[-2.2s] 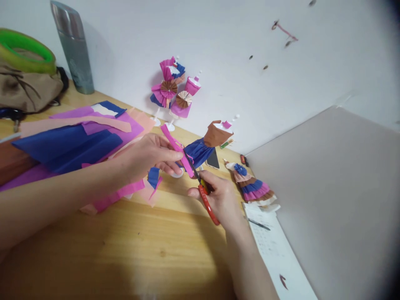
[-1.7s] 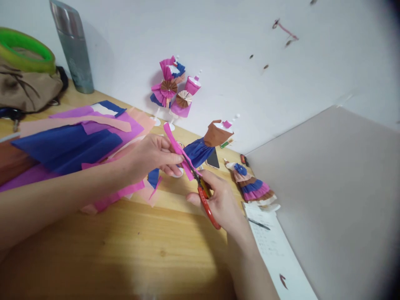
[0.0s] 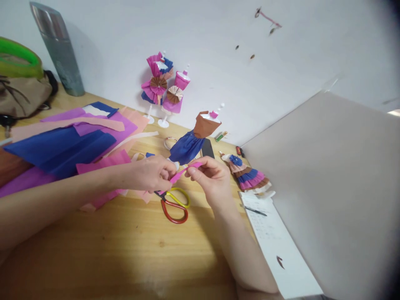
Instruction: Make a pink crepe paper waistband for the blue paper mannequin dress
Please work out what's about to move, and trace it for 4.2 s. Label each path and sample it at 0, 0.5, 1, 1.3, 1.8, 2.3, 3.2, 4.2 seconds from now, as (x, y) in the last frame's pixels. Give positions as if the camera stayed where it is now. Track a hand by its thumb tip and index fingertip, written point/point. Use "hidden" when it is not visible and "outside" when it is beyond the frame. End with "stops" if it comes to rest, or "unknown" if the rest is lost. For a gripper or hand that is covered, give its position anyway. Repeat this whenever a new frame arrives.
narrow pink crepe paper strip: (182, 173) (186, 167) (189, 160) (189, 160) (185, 163) (185, 167) (183, 157) (183, 153)
left hand: (171, 187)/(170, 188) (176, 175)/(168, 185) (177, 162)/(166, 175) (175, 163)/(171, 166) (175, 164)/(169, 169) (178, 164)/(174, 169) (173, 152)/(168, 153) (169, 146)/(173, 141)
right hand: (185, 169)/(190, 170) (201, 158)/(201, 161) (199, 160)/(202, 157) (198, 163)/(197, 150) (195, 163)/(200, 166) (191, 167)/(196, 162) (192, 163)/(197, 165) (198, 159)/(199, 159)

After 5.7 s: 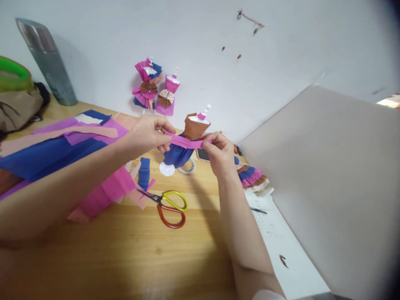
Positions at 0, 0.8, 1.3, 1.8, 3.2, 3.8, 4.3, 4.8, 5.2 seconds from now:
narrow pink crepe paper strip: (186, 142) (159, 159) (150, 175) (155, 178) (185, 155) (184, 155) (180, 152) (180, 161) (180, 165)
left hand: (174, 140)/(175, 134) (145, 150)/(149, 153) (125, 159)/(133, 158) (151, 179)/(160, 175) (169, 152)/(172, 151) (171, 153)/(173, 155) (165, 146)/(174, 143) (175, 162)/(177, 161) (169, 165)/(172, 169)
right hand: (202, 143)/(206, 144) (174, 172)/(176, 177) (165, 174)/(167, 179) (165, 176)/(169, 179) (203, 156)/(205, 154) (205, 153)/(204, 155) (199, 154)/(198, 156) (188, 162)/(186, 167) (190, 164)/(185, 163)

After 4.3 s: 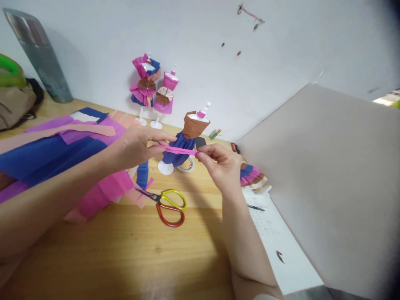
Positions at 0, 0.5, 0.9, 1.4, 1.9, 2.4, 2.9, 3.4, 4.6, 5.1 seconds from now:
narrow pink crepe paper strip: (179, 151) (179, 160) (179, 164) (177, 165) (180, 163) (182, 162) (182, 162) (181, 158) (175, 173) (191, 169)
left hand: (163, 145)/(173, 141) (174, 161)/(176, 160) (168, 164)/(170, 168) (171, 169)/(170, 172) (169, 165)/(168, 165) (165, 159)/(165, 163) (165, 159)/(161, 162) (161, 154)/(159, 156) (166, 170)/(163, 179) (172, 165)/(176, 169)
right hand: (198, 152)/(197, 155) (187, 161)/(186, 166) (190, 162)/(184, 161) (191, 164)/(189, 170) (194, 163)/(196, 168) (194, 164)/(199, 169) (196, 164)/(200, 167) (196, 160)/(202, 164) (177, 172)/(178, 180) (192, 171)/(190, 169)

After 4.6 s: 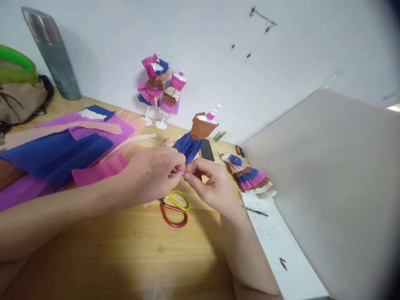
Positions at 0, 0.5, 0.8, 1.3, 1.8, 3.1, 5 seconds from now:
narrow pink crepe paper strip: (181, 173) (198, 170) (196, 167) (191, 161) (190, 156) (189, 149) (175, 173)
left hand: (173, 170)/(169, 178) (179, 165)/(182, 170) (177, 167)/(173, 168) (175, 163)/(172, 169) (174, 157)/(175, 162) (179, 148)/(184, 151) (161, 139)/(150, 150)
right hand: (184, 172)/(185, 181) (201, 172)/(198, 170) (197, 168)/(197, 164) (197, 163)/(199, 164) (203, 155)/(203, 159) (203, 154)/(204, 150) (185, 170)/(188, 172)

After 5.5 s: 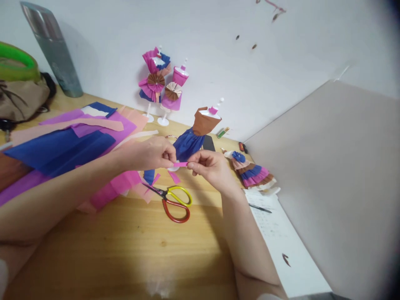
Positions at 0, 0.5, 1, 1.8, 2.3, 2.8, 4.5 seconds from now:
narrow pink crepe paper strip: (181, 164) (196, 140) (198, 134) (198, 133) (196, 133) (195, 136) hidden
mannequin with brown bodice and blue skirt: (196, 135) (196, 135) (196, 135) (196, 136) (195, 135) (193, 137) (186, 175)
left hand: (172, 163)/(171, 168) (182, 137)/(183, 142) (187, 131)/(187, 133) (188, 128)/(189, 130) (187, 129)/(188, 129) (160, 134)/(164, 133) (171, 171)/(186, 168)
right hand: (185, 164)/(190, 166) (203, 142)/(207, 145) (203, 135)/(210, 136) (204, 132)/(208, 132) (201, 132)/(207, 133) (202, 143)/(209, 143) (174, 156)/(180, 159)

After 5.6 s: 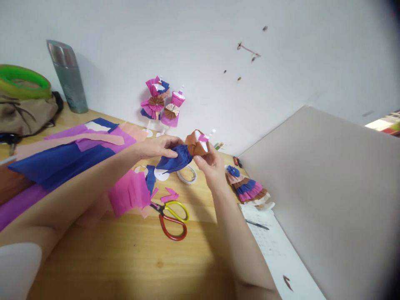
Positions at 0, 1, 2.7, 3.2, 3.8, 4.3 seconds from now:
wide pink crepe paper sheet: (129, 192) (129, 192) (129, 192) (127, 195) (116, 196) (122, 202)
left hand: (180, 157)/(186, 150) (193, 140)/(202, 133) (184, 136)/(186, 128) (132, 173)/(137, 177) (123, 170)/(133, 170) (140, 150)/(153, 135)
right hand: (192, 155)/(192, 143) (184, 143)/(195, 143) (183, 156)/(187, 144) (173, 205)/(172, 212) (155, 204)/(152, 208) (149, 178)/(150, 171)

